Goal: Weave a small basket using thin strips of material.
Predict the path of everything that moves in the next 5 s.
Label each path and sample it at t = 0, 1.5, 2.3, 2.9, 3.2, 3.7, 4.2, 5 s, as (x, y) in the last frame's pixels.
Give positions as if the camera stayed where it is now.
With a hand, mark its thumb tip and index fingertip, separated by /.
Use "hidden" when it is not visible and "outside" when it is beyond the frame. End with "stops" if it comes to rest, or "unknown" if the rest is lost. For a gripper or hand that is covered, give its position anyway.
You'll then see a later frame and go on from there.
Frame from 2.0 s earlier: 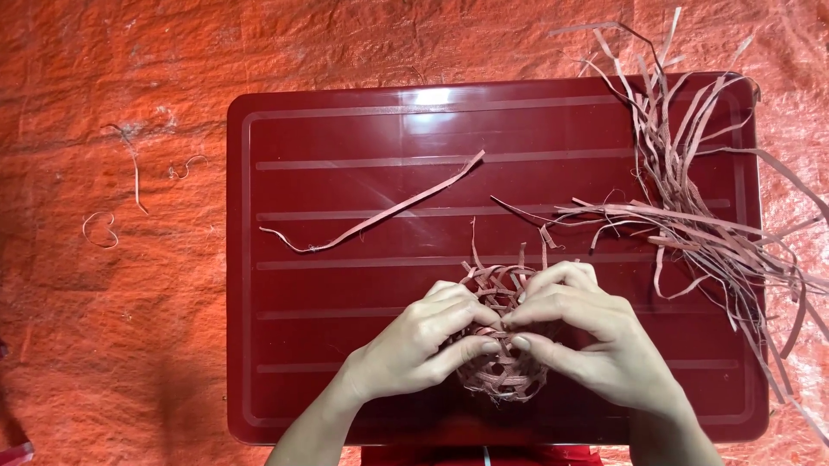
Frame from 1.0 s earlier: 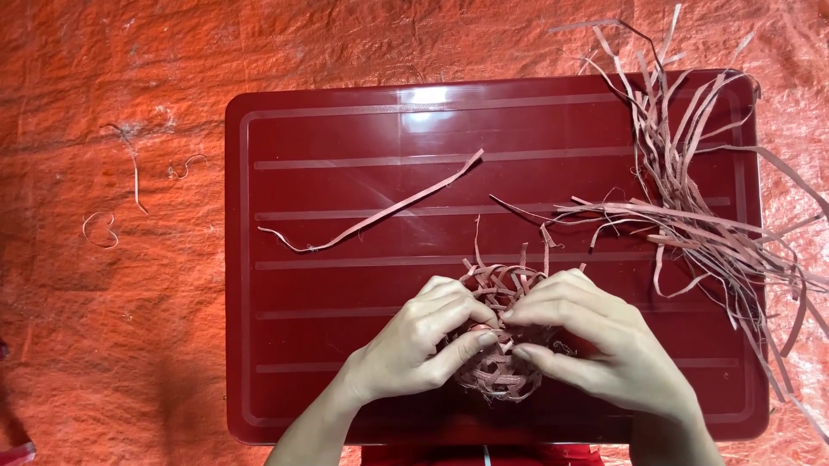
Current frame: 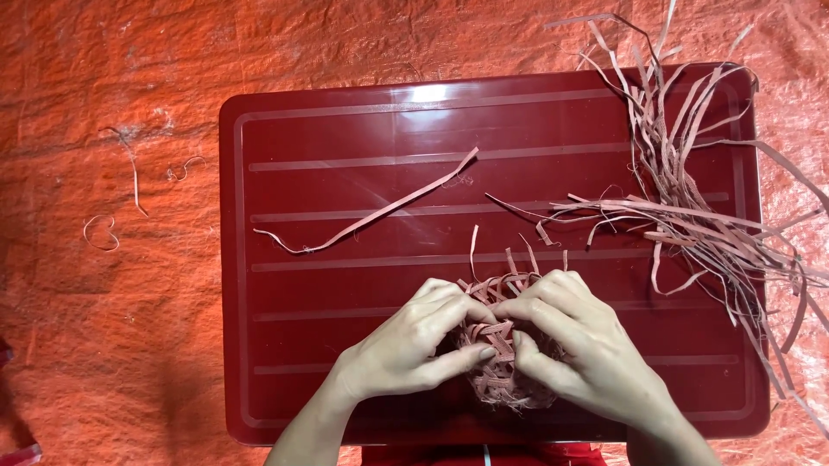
small pink woven basket: (508, 340) (500, 294) (506, 337) (495, 363) (494, 359) (493, 368) (500, 380) (503, 372)
left hand: (488, 353)/(493, 325) (490, 339)/(508, 296) (352, 349)/(373, 267) (469, 327)/(476, 294) (465, 311)/(468, 303) (467, 313)/(475, 306) (477, 327)/(487, 318) (476, 325)/(490, 308)
right hand: (513, 334)/(493, 313) (519, 373)/(522, 268) (569, 321)/(536, 269) (520, 319)/(503, 301) (524, 304)/(505, 289) (507, 338)/(501, 331) (512, 363)/(489, 346) (525, 345)/(505, 328)

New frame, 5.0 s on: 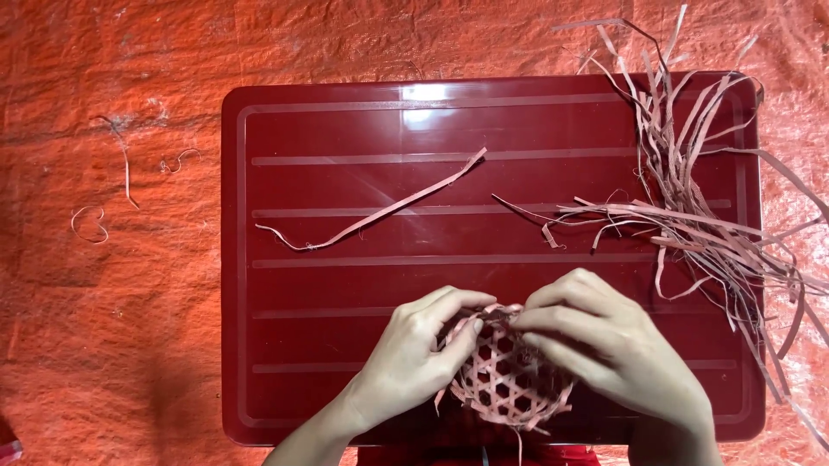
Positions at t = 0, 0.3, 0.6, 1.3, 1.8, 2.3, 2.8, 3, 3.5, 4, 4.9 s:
small pink woven basket: (508, 368) (510, 348) (511, 328) (503, 254) (520, 262) (511, 265) (494, 269) stops
left hand: (481, 320)/(495, 303) (475, 315)/(487, 281) (457, 310)/(477, 263) (470, 299)/(458, 289) (498, 318)/(479, 293) (494, 311)/(486, 290) (503, 315)/(485, 300) (509, 315)/(488, 300) (510, 318)/(485, 297) (497, 311)/(492, 288) (496, 311)/(488, 297)
right hand: (530, 341)/(510, 324) (542, 309)/(531, 292) (557, 327)/(580, 311) (507, 365)/(494, 330) (491, 327)/(487, 306) (515, 306)/(509, 304) (517, 307)/(517, 304) (519, 301)/(514, 305) stops

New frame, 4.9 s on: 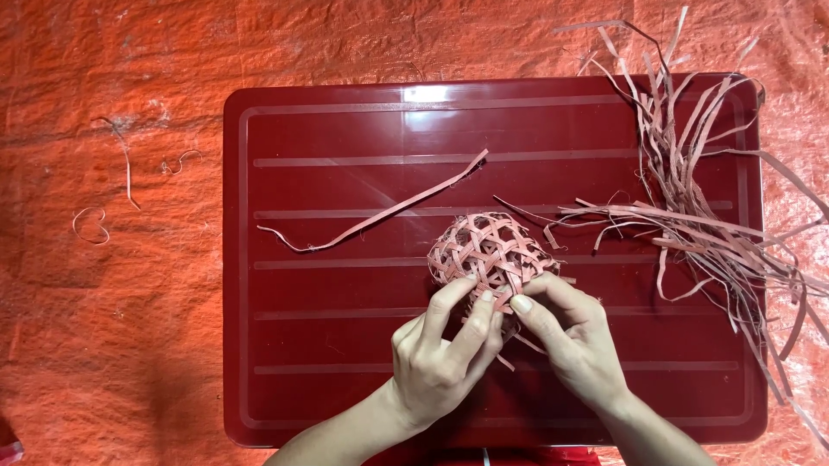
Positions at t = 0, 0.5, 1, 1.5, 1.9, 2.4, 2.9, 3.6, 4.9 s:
small pink woven basket: (492, 268) (493, 269) (490, 268) (494, 266) (497, 267) (511, 269) (527, 273) (527, 282) (527, 266)
left hand: (498, 309)/(490, 295) (502, 312)/(491, 299) (496, 306)/(483, 296) (508, 313)/(499, 299) (488, 301)/(473, 270) (502, 309)/(485, 274) (488, 312)/(496, 273) (491, 311)/(495, 279) (465, 278)/(472, 269)
right hand: (519, 301)/(512, 304) (522, 300)/(508, 305) (506, 314)/(502, 303) (515, 304)/(518, 305) (535, 301)/(528, 278) (515, 316)/(510, 302) (508, 309)/(497, 299) (495, 301)/(475, 282) (489, 299)/(467, 276)

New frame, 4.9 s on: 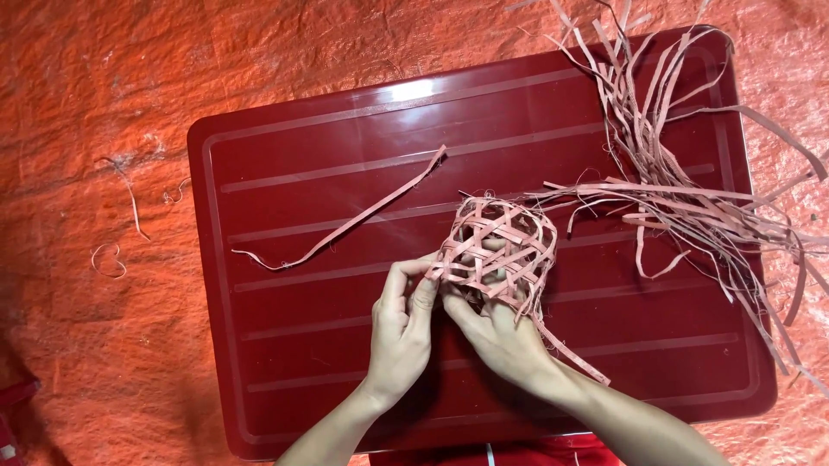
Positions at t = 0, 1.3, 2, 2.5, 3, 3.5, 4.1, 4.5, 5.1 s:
small pink woven basket: (499, 256) (506, 255) (432, 238) (444, 253) (459, 251) (471, 265) (450, 345) (459, 346) (447, 351)
left hand: (432, 277)/(440, 266) (440, 272)/(449, 265) (377, 264)/(372, 260) (394, 275)/(388, 270) (411, 290)/(390, 259) (458, 330)/(459, 296) (426, 339)/(451, 306) (442, 330)/(460, 298) (426, 333)/(460, 292)
right hand: (467, 293)/(442, 272) (453, 281)/(461, 234) (606, 266)/(604, 246) (508, 259)/(516, 230) (521, 243)/(534, 226) (524, 243)/(526, 216) (579, 266)/(592, 256) (476, 336)/(488, 253) (477, 336)/(464, 284)

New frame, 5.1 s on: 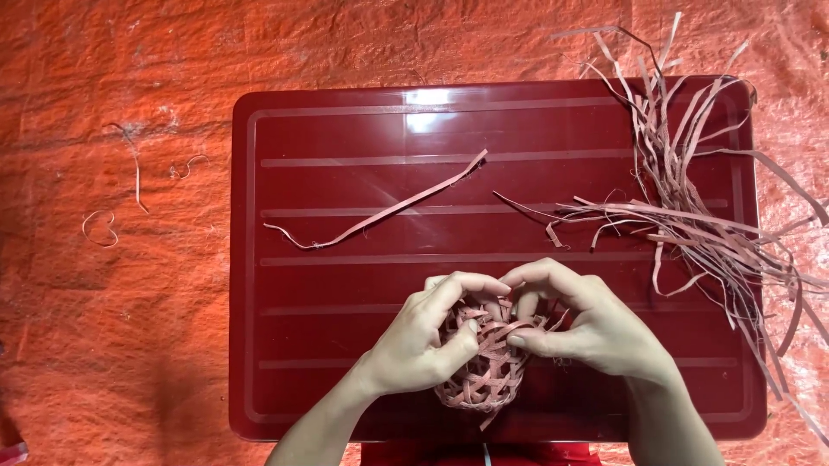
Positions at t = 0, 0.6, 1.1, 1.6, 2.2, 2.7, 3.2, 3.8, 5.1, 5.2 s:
small pink woven basket: (484, 349) (502, 325) (495, 342) (501, 337) (507, 329) (506, 331) (510, 335) (500, 351) (506, 363) (506, 365)
left hand: (467, 330)/(504, 294) (470, 325)/(487, 288) (486, 321)/(488, 285) (499, 333)/(510, 309) (491, 319)/(499, 297) (490, 318)/(502, 304) (496, 327)/(505, 306) (504, 308)/(505, 304) (508, 319)/(513, 316) (509, 332)/(512, 318)
right hand: (512, 339)/(503, 288) (609, 314)/(592, 225) (536, 323)/(530, 314) (542, 328)/(533, 320) (561, 306)/(539, 281) (558, 306)/(544, 272) (543, 314)/(528, 308) (536, 312)/(528, 317) (536, 327)/(531, 333) (540, 332)/(536, 334)

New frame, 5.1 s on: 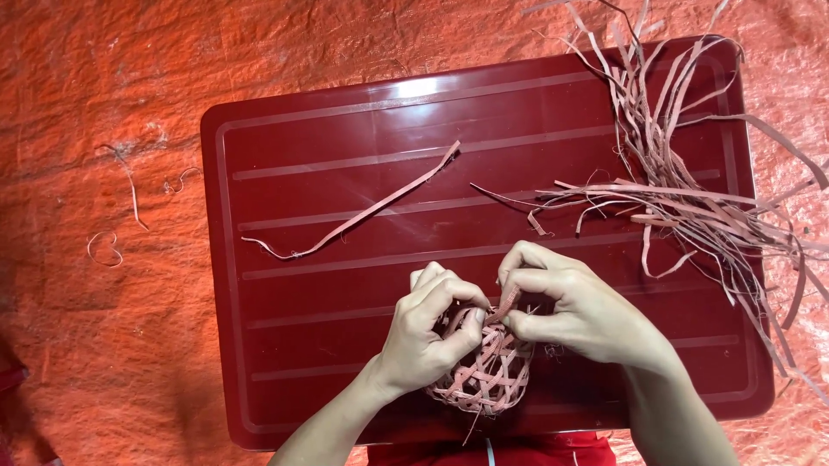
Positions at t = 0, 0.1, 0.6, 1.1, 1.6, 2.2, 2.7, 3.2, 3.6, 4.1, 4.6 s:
small pink woven basket: (481, 357) (481, 358) (479, 363) (472, 370) (454, 385) (454, 348) (448, 359) (451, 349) (460, 312) (469, 320) (470, 330)
left hand: (481, 312)/(484, 309) (483, 325)/(483, 311) (486, 334)/(486, 318) (482, 334)/(478, 324) (474, 350)/(467, 345) (467, 334)/(463, 323) (468, 340)/(475, 329) (464, 323)/(469, 313) (463, 314)/(466, 303) (465, 314)/(471, 301) (464, 308)/(467, 296)
right hand: (511, 318)/(506, 324) (515, 322)/(510, 325) (520, 329)/(509, 329) (510, 339)/(492, 340) (482, 347)/(478, 352) (498, 332)/(479, 312) (489, 333)/(486, 332) (490, 330)/(480, 295) (496, 305)/(481, 283) (496, 306)/(493, 302) (490, 304)/(480, 286)

